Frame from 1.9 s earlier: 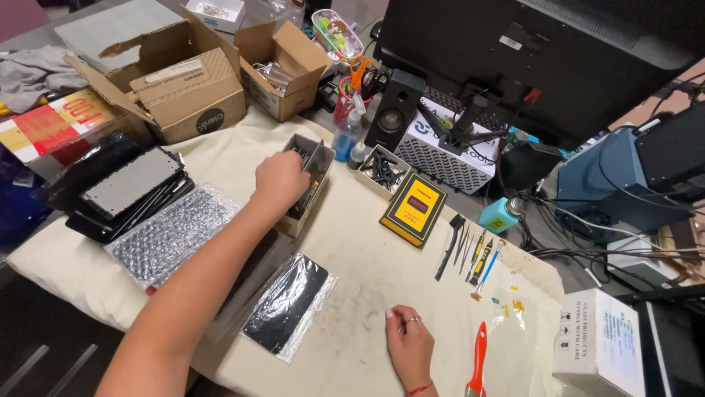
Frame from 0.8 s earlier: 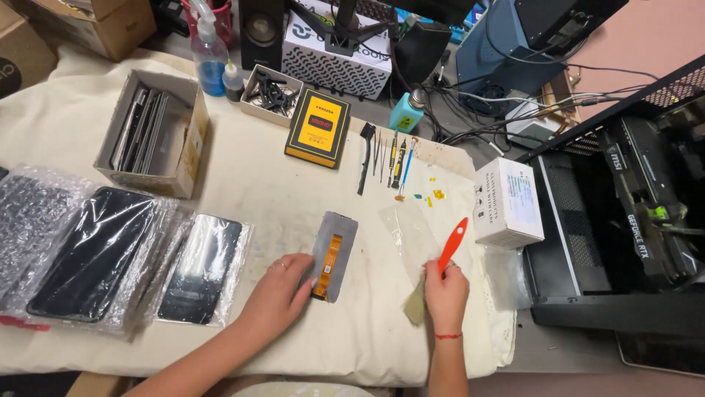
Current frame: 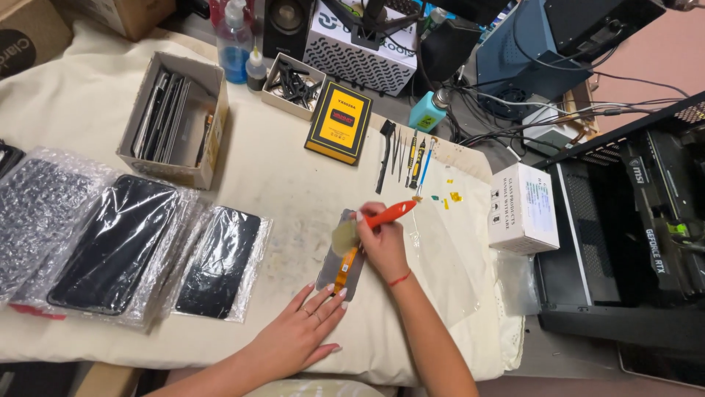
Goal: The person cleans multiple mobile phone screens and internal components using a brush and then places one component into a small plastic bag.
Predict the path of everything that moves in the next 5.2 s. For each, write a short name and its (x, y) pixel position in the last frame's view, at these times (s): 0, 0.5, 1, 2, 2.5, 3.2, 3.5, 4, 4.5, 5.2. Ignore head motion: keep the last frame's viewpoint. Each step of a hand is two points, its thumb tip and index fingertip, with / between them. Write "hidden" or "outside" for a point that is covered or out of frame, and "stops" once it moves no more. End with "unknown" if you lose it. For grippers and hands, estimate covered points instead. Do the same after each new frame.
red-handled paintbrush: (372, 222) (376, 256) (384, 218) (369, 207) (387, 280) (384, 246) (369, 237) (385, 253) (403, 231) (461, 271)
left hand: (341, 348)/(345, 308) (341, 348)/(344, 310) (340, 346)/(343, 308) (341, 344)/(343, 309) (343, 341)/(343, 308) (340, 345)/(344, 309) (340, 345)/(344, 310) (341, 343)/(343, 311) (354, 312)/(349, 286) (318, 285)/(323, 257)
right hand: (359, 215)/(360, 214) (355, 251)/(362, 253) (367, 215)/(366, 217) (357, 198)/(354, 191) (358, 289)/(355, 284) (348, 250)/(345, 245) (343, 240)/(341, 236) (351, 258)/(348, 253) (377, 215)/(374, 204) (415, 250)/(416, 244)

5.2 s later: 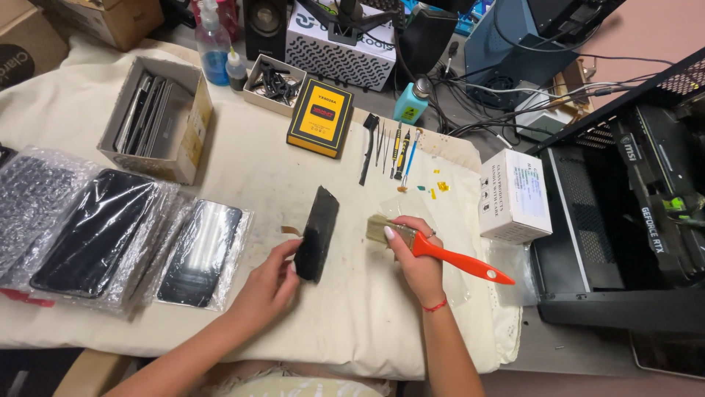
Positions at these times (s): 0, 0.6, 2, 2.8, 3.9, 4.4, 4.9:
phone screen with orange flex cable: (316, 234) (299, 245) (298, 254) (297, 256) (299, 255) (303, 245) (286, 237)
red-handled paintbrush: (430, 248) (327, 250) (345, 206) (322, 202) (346, 189) (408, 243) (396, 251)
left hand: (295, 269)/(301, 244) (296, 330)/(297, 304) (287, 328)/(290, 313) (288, 326)/(291, 312) (288, 328)/(292, 313) (291, 293)/(321, 275) (271, 278)/(282, 264)
right hand: (389, 232)/(391, 226) (292, 276)/(296, 262) (315, 221)/(316, 213) (295, 215)/(295, 206) (319, 194)/(317, 192) (361, 240)/(368, 230) (345, 257)/(352, 245)

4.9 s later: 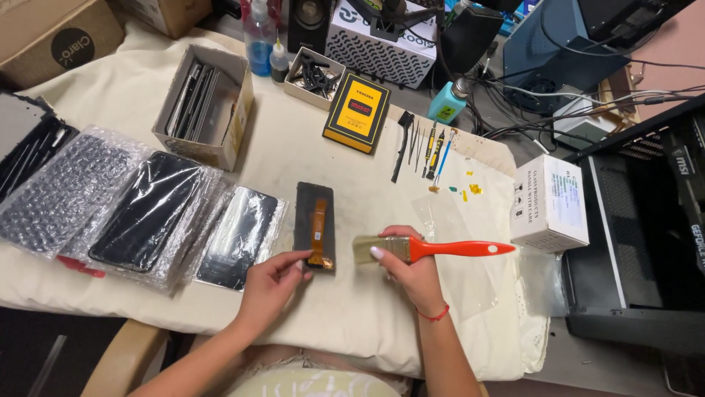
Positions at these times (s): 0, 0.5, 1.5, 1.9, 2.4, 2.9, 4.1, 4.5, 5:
phone screen with orange flex cable: (315, 227) (330, 258) (352, 257) (420, 296) (512, 344) (505, 341) (398, 284) (410, 283) (410, 282)
red-handled paintbrush: (426, 248) (364, 218) (384, 225) stops
small clear plastic bag: (456, 259) (456, 259) (456, 259) (456, 259) (458, 250) (473, 257) (353, 245) (349, 240) (351, 225)
left hand: (300, 267)/(311, 254) (304, 292)/(303, 260) (324, 297)/(327, 266) (392, 286)/(395, 276) (467, 307)/(470, 305) (491, 294)/(486, 300) (325, 214)/(323, 207) (316, 224)/(315, 213) (360, 265)/(351, 251)
right hand: (376, 250)/(382, 239) (338, 228)/(340, 219) (384, 252)/(391, 260) (427, 317)/(426, 310) (523, 374)/(522, 365) (519, 370)/(517, 361) (418, 296)/(412, 292) (426, 297)/(424, 291) (427, 299)/(425, 292)

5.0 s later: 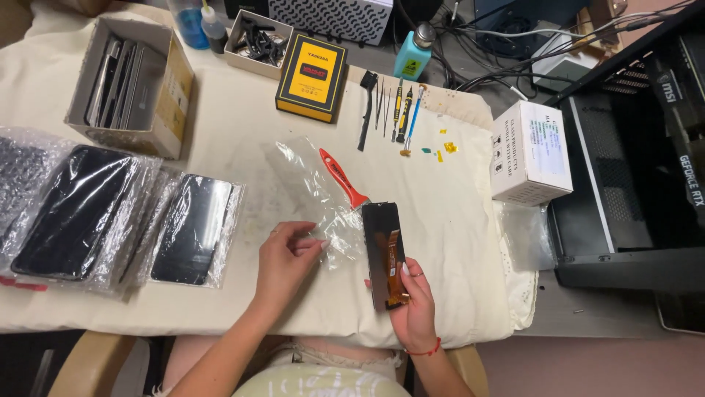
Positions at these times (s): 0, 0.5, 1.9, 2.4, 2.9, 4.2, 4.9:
phone screen with orange flex cable: (384, 255) (384, 253) (380, 256) (358, 284) (363, 276) (352, 268) (344, 246)
small clear plastic bag: (315, 201) (294, 182) (303, 179) (299, 178) (301, 181) (303, 200) (332, 232)
left hand: (325, 242)/(316, 228) (326, 245)/(300, 207) (316, 230)/(315, 225) (317, 246)/(327, 225) (313, 250)/(327, 231) (341, 274)/(348, 261) (364, 310)/(369, 296)
right hand: (402, 270)/(401, 263) (402, 267)/(398, 259) (398, 270)/(396, 261) (385, 285)/(373, 266) (389, 284)/(380, 259) (368, 290)/(377, 251) (365, 293)/(387, 246)

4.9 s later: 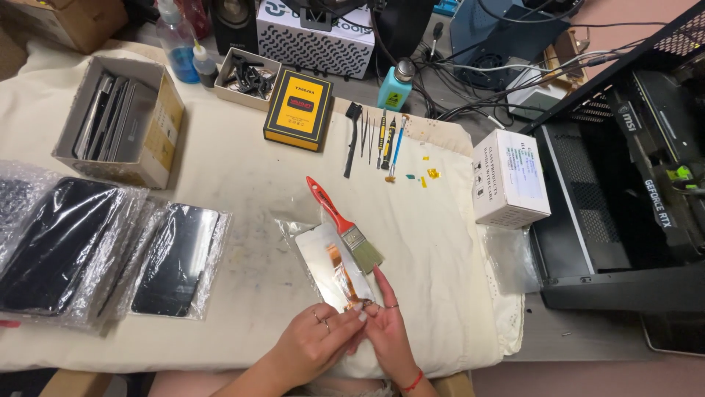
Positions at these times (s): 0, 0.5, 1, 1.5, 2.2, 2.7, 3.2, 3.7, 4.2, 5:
phone screen with orange flex cable: (335, 269) (334, 258) (334, 261) (327, 258) (328, 260) (324, 264) (295, 302) (300, 276) (306, 254) (289, 252)
small clear plastic bag: (323, 256) (322, 248) (324, 250) (320, 249) (321, 251) (326, 268) (297, 280) (302, 267) (313, 249) (295, 241)
left hand: (355, 334)/(360, 319) (343, 321)/(346, 296) (342, 313)/(354, 294) (347, 314)/(343, 316) (346, 314)/(343, 311) (327, 307)/(337, 298) (290, 230)/(290, 211) (304, 252)/(304, 248) (284, 248)/(297, 241) (282, 239)/(282, 235)
right hand: (357, 316)/(377, 268) (360, 305)/(368, 283) (366, 301)/(369, 284) (371, 295)/(371, 290) (376, 291)/(371, 285) (409, 309)/(400, 292) (334, 248)/(331, 247) (334, 256)/(338, 253) (345, 246)/(330, 243) (348, 219)/(341, 224)

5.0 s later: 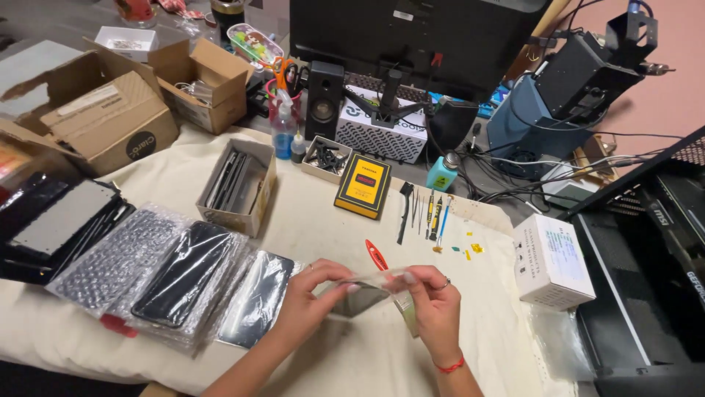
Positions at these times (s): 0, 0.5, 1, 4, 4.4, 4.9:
phone screen with orange flex cable: (358, 298) (344, 291) (344, 302) hidden (263, 298) (261, 299)
small clear plastic bag: (363, 289) (344, 292) (344, 302) hidden (262, 296) (260, 297)
left hand: (353, 286)/(353, 283) (325, 339)/(327, 336) (315, 329)/(317, 310) (246, 230)/(244, 224) (238, 196)/(240, 186) (246, 189)/(240, 194)
right hand: (409, 275)/(401, 279) (367, 338)/(357, 336) (355, 311)/(365, 319) unknown

